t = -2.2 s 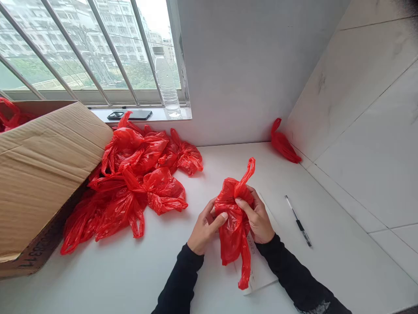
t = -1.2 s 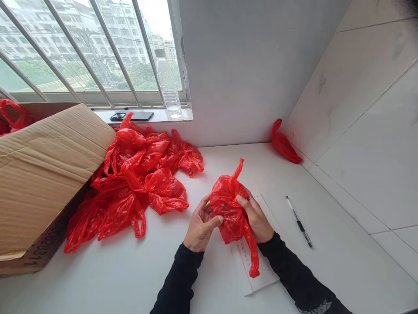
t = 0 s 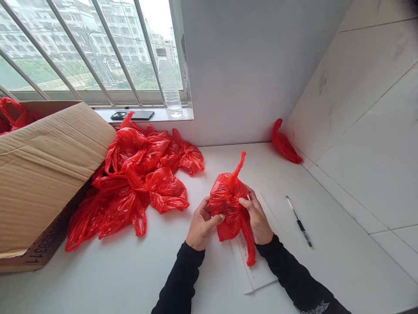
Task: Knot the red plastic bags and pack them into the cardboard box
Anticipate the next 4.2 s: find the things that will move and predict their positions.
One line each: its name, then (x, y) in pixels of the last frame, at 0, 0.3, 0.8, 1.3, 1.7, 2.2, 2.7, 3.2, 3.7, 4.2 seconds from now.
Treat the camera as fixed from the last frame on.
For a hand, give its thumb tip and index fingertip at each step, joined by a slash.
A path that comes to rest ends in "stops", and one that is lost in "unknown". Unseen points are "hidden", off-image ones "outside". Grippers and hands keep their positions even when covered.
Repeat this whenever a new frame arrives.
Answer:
knotted red plastic bag: (229, 205) (225, 208) (223, 215) (223, 214) (221, 211) (222, 205) (219, 201) stops
left hand: (225, 214)/(221, 197) (216, 204)/(218, 195) (219, 207)/(222, 207) (223, 212)/(223, 205) (214, 204)/(217, 200) (222, 214)/(217, 194) (219, 209)/(214, 194) (217, 205)/(211, 192) (212, 203)/(205, 190) (213, 203)/(208, 192)
right hand: (242, 197)/(238, 185) (243, 199)/(232, 189) (232, 209)/(230, 191) (231, 206)/(230, 187) (240, 196)/(227, 196) (239, 195)/(233, 187) (233, 202)/(229, 193) (228, 208)/(226, 194) (227, 218)/(226, 193) (228, 209)/(228, 194)

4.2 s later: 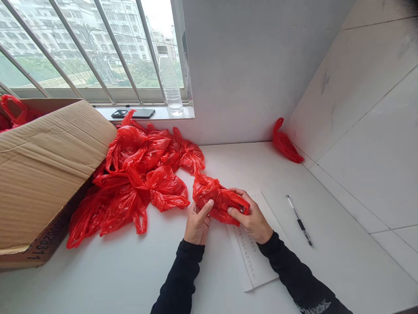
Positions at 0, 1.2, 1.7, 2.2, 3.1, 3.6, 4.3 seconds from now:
knotted red plastic bag: (219, 200) (220, 209) (226, 207) (227, 210) (221, 203) (223, 202) (226, 201)
left hand: (213, 202)/(209, 191) (220, 214)/(217, 206) (217, 206)/(219, 203) (217, 203)/(218, 197) (214, 202)/(214, 195) (221, 206)/(217, 190) (224, 210)/(219, 188)
right hand: (229, 208)/(229, 192) (235, 197)/(225, 195) (238, 197)/(235, 193) (237, 198)/(234, 193) (233, 205)/(234, 183) (236, 201)/(238, 183) (242, 192)/(233, 188)

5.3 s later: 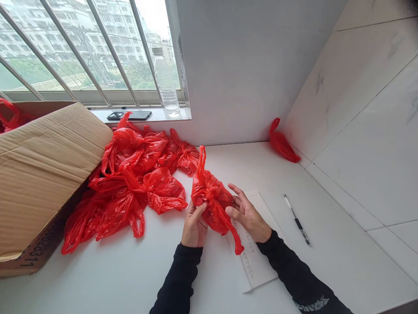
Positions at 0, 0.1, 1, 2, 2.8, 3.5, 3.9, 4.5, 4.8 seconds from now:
knotted red plastic bag: (212, 201) (209, 199) (218, 206) (185, 162) (186, 156) stops
knotted red plastic bag: (281, 144) (281, 144) (281, 144) (281, 144) (281, 144) (261, 156) (219, 197) (226, 205) (225, 206)
left hand: (207, 203)/(204, 192) (205, 203)/(202, 191) (207, 205)/(207, 195) (186, 206)/(192, 197) (197, 202)/(197, 196) (197, 204)/(200, 198) (199, 200)/(205, 193) (203, 199)/(209, 194) (202, 199)/(207, 192)
right hand: (228, 209)/(228, 185) (224, 215)/(227, 186) (232, 202)/(230, 191) (174, 164)/(184, 151) (251, 147)/(255, 142) (256, 151)/(256, 150) (224, 188)/(219, 186) (237, 196)/(236, 194) (239, 197)/(236, 193)

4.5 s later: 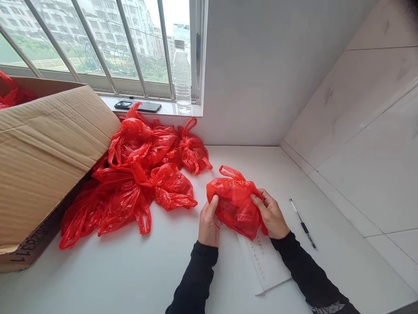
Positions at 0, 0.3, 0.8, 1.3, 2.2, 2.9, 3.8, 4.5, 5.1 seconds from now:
knotted red plastic bag: (236, 204) (236, 204) (237, 204) (241, 201) (241, 197) (230, 192) (234, 195) (230, 192) (231, 192)
left hand: (217, 196)/(222, 192) (216, 195)/(219, 189) (225, 199)/(218, 190) (232, 203)/(224, 188) (249, 216)/(228, 184) (236, 206)/(216, 184) (229, 205)/(215, 184) (223, 202)/(211, 183) (236, 207)/(214, 181)
right hand: (252, 195)/(249, 193) (254, 196)/(249, 192) (254, 197)/(249, 196) (258, 192)/(252, 194) (261, 190)/(252, 187) (249, 204)/(247, 185) (253, 197)/(248, 181) (249, 208)/(249, 182) (250, 207)/(249, 181)

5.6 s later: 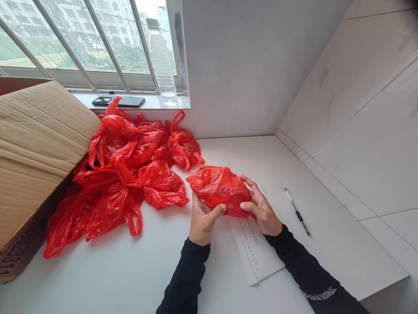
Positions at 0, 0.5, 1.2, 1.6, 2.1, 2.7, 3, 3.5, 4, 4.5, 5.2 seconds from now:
knotted red plastic bag: (219, 189) (219, 189) (221, 191) (224, 193) (226, 195) (225, 195) (225, 194) (238, 184) (220, 207) (200, 150) (164, 138)
left hand: (226, 204)/(206, 180) (225, 203)/(205, 179) (223, 201)/(204, 179) (216, 196)/(208, 180) (217, 196)/(209, 179) (209, 192)/(209, 181) (207, 191)/(209, 181) (206, 194)/(208, 183) (190, 197)/(200, 181) (191, 200)/(201, 191) (201, 204)/(203, 202)
right hand: (242, 202)/(240, 176) (241, 201)/(240, 177) (243, 194)/(241, 180) (238, 199)/(240, 179) (240, 195)/(240, 179) (241, 197)/(240, 180) (241, 198)/(242, 179) (252, 188)/(253, 175) (221, 205)/(225, 184) (188, 141)/(192, 135) (165, 185)/(163, 186)

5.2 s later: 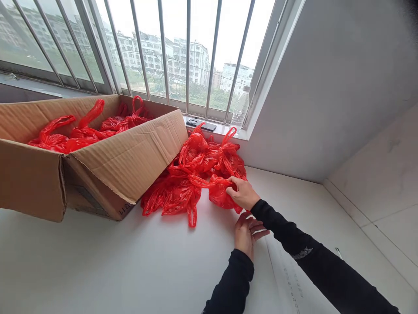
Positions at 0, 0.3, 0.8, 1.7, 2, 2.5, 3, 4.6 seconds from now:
knotted red plastic bag: (223, 193) (264, 206) (275, 215) (278, 214) (278, 214) (279, 214) (281, 215) (205, 153)
left hand: (254, 216)/(253, 215) (247, 206)/(252, 203) (265, 209)/(258, 204) (263, 208)/(262, 204) (264, 209)/(262, 205) (272, 214)/(262, 204) (280, 222)/(265, 202) unknown
right hand: (230, 188)/(226, 188) (279, 196)/(262, 198) (294, 225)/(290, 215) (300, 221)/(292, 213) (302, 221)/(293, 212) (301, 221)/(294, 212) (297, 223)/(293, 216) (195, 191)/(188, 180)

